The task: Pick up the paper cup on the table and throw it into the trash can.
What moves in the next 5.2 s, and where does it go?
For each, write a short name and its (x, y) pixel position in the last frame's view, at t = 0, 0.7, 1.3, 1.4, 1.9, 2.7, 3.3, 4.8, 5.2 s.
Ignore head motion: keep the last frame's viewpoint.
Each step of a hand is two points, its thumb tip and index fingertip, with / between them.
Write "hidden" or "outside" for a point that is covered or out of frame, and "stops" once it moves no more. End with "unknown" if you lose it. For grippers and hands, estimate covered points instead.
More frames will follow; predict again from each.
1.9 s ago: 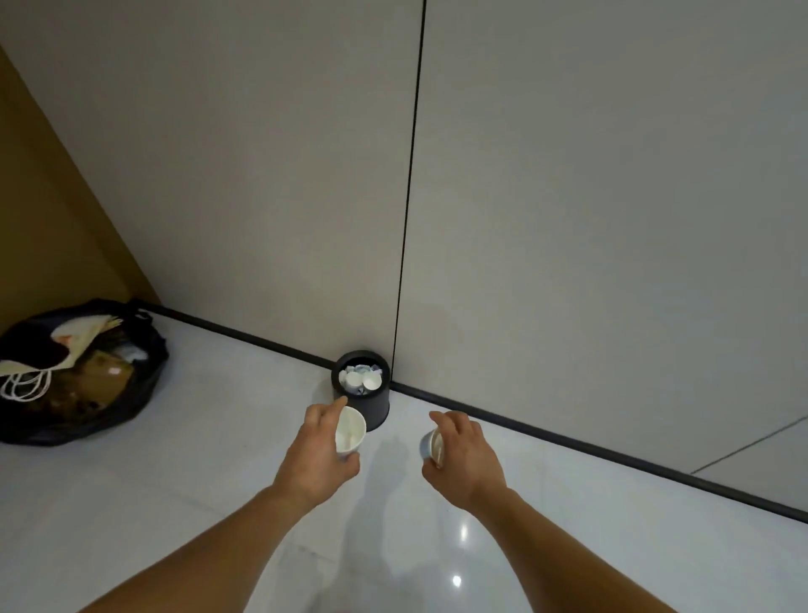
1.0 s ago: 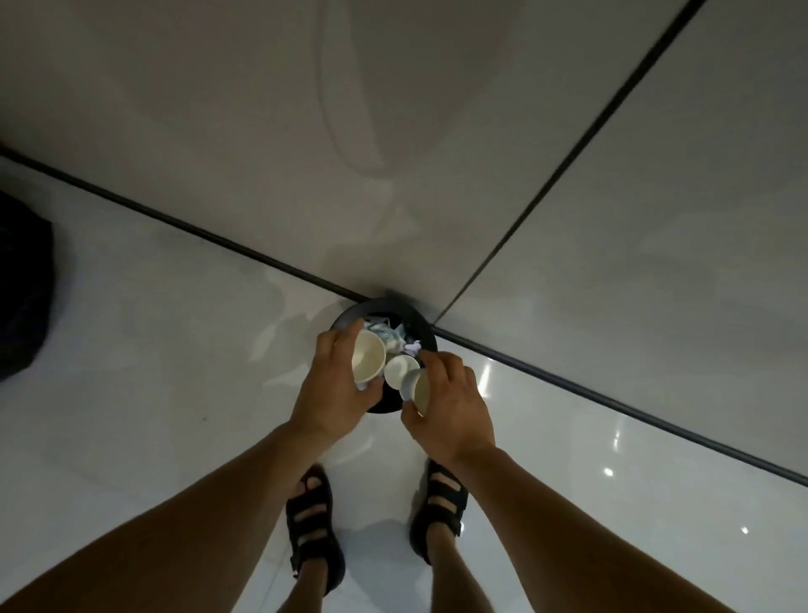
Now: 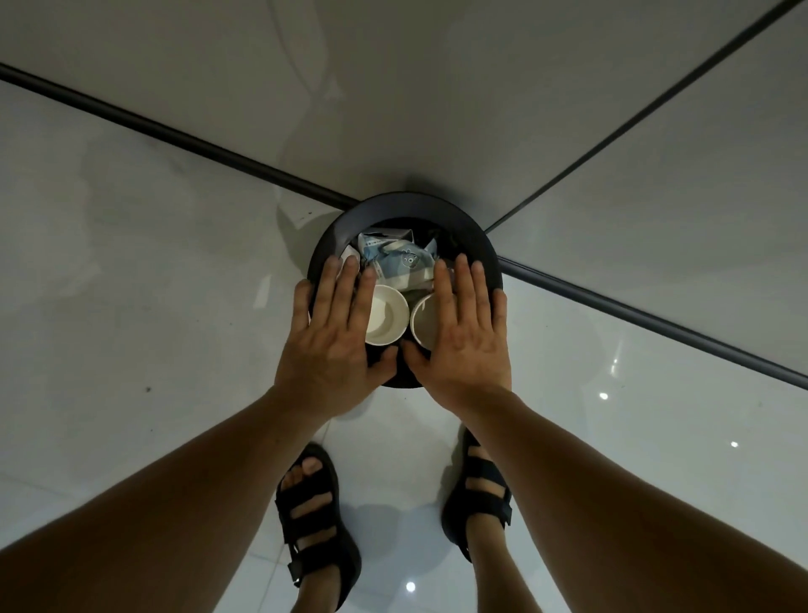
left hand: (395, 343)/(365, 278) (659, 401)/(530, 38) unknown
right hand: (399, 332)/(444, 261) (664, 446)/outside unknown

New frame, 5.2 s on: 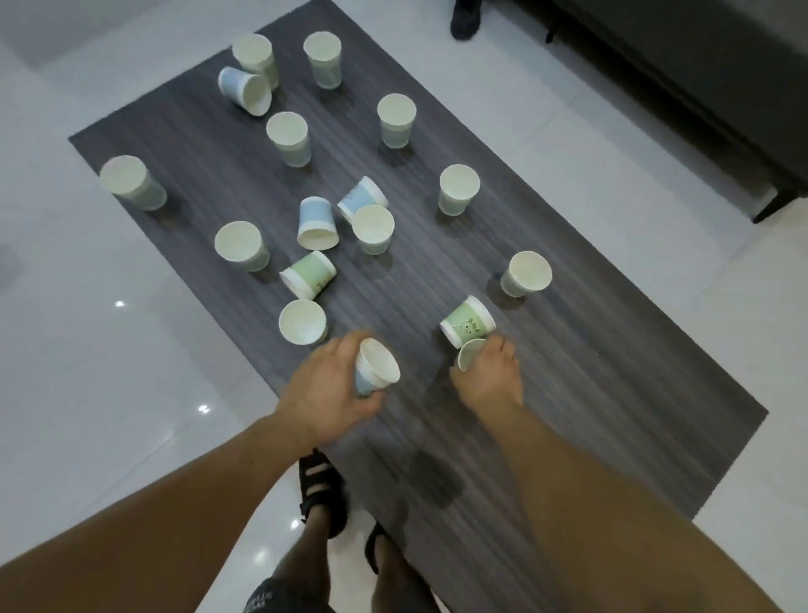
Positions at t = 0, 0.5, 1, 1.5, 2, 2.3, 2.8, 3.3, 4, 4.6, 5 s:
blue and white paper cup: (375, 367) (144, 510) hidden hidden hidden hidden hidden hidden hidden outside outside
white paper cup: (471, 355) (312, 447) outside hidden hidden hidden hidden hidden outside outside outside
left hand: (384, 394)/(372, 336) (189, 546)/(92, 437) unknown
right hand: (450, 365)/(495, 338) (300, 487)/(307, 408) unknown

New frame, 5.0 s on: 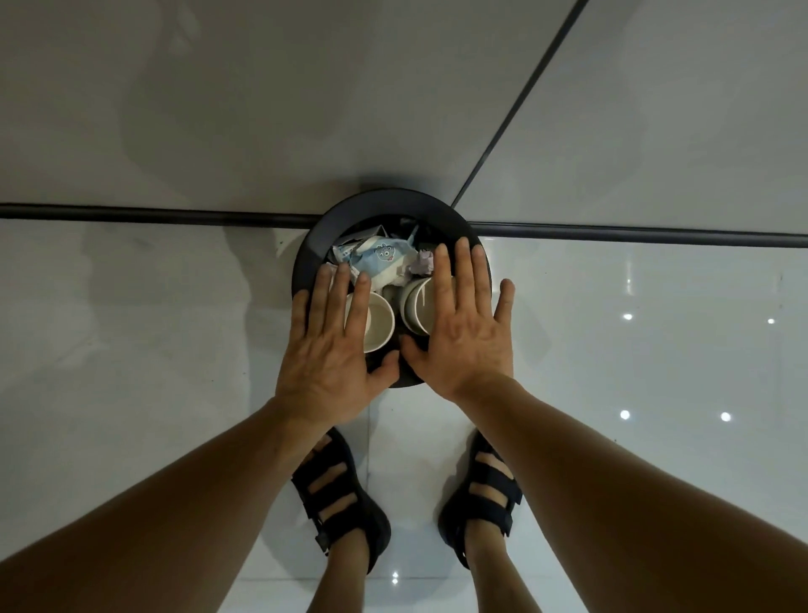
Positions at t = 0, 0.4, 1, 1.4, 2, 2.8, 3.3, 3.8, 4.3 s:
left hand: (396, 351)/(356, 275) (385, 350)/(355, 283) (400, 329)/(330, 203) unknown
right hand: (402, 330)/(449, 248) (399, 327)/(441, 246) (454, 359)/(526, 223) unknown

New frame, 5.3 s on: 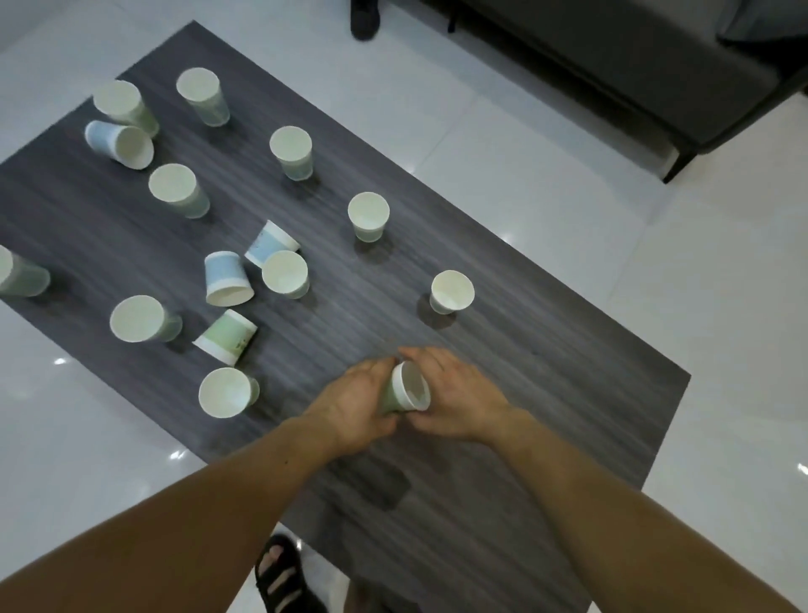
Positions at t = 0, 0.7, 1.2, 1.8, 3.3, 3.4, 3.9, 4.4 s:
green and white paper cup: (405, 388) (256, 475) outside hidden hidden hidden hidden outside
white paper cup: (451, 292) (397, 348) outside hidden hidden hidden hidden outside
left hand: (401, 416)/(400, 360) (266, 508)/(230, 446) outside unknown
right hand: (407, 415)/(400, 347) (390, 356)/(394, 326) outside unknown

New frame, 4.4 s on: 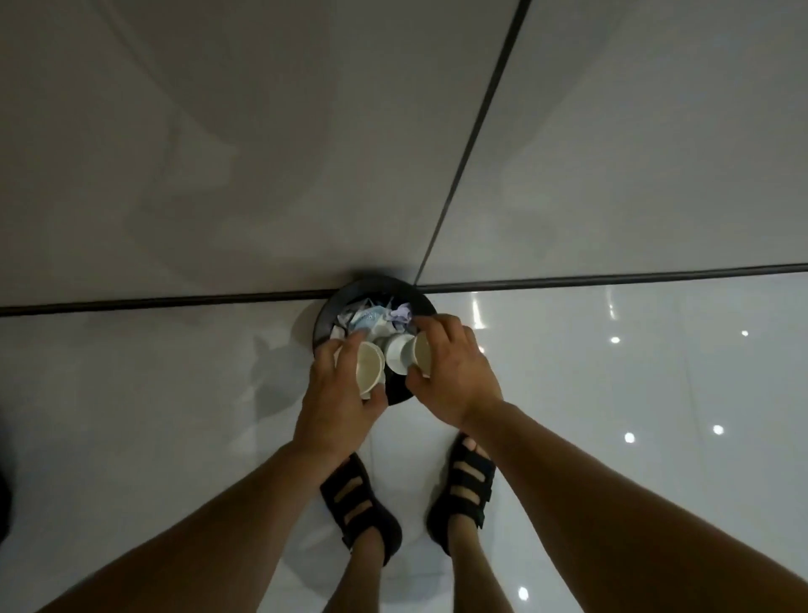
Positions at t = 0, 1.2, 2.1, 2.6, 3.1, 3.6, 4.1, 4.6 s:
left hand: (383, 389)/(363, 330) (373, 387)/(343, 335) unknown

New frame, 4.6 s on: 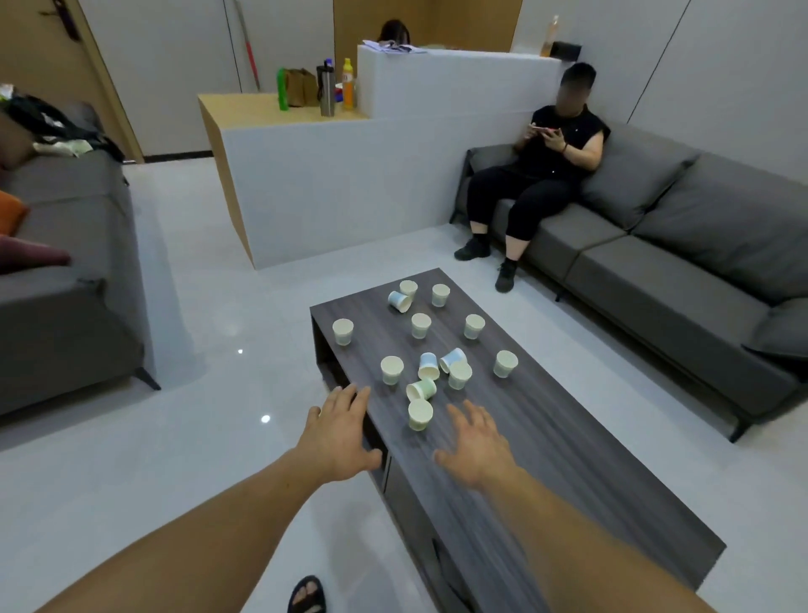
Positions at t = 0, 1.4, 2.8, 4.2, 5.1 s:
green and white paper cup: (419, 415) (394, 404) outside hidden hidden
green and white paper cup: (422, 391) (419, 372) (106, 569) hidden hidden
left hand: (381, 448)/(366, 381) (400, 403)/(394, 381) outside unknown
right hand: (436, 449)/(451, 401) (405, 372)/(407, 371) (114, 597)/(67, 552) unknown

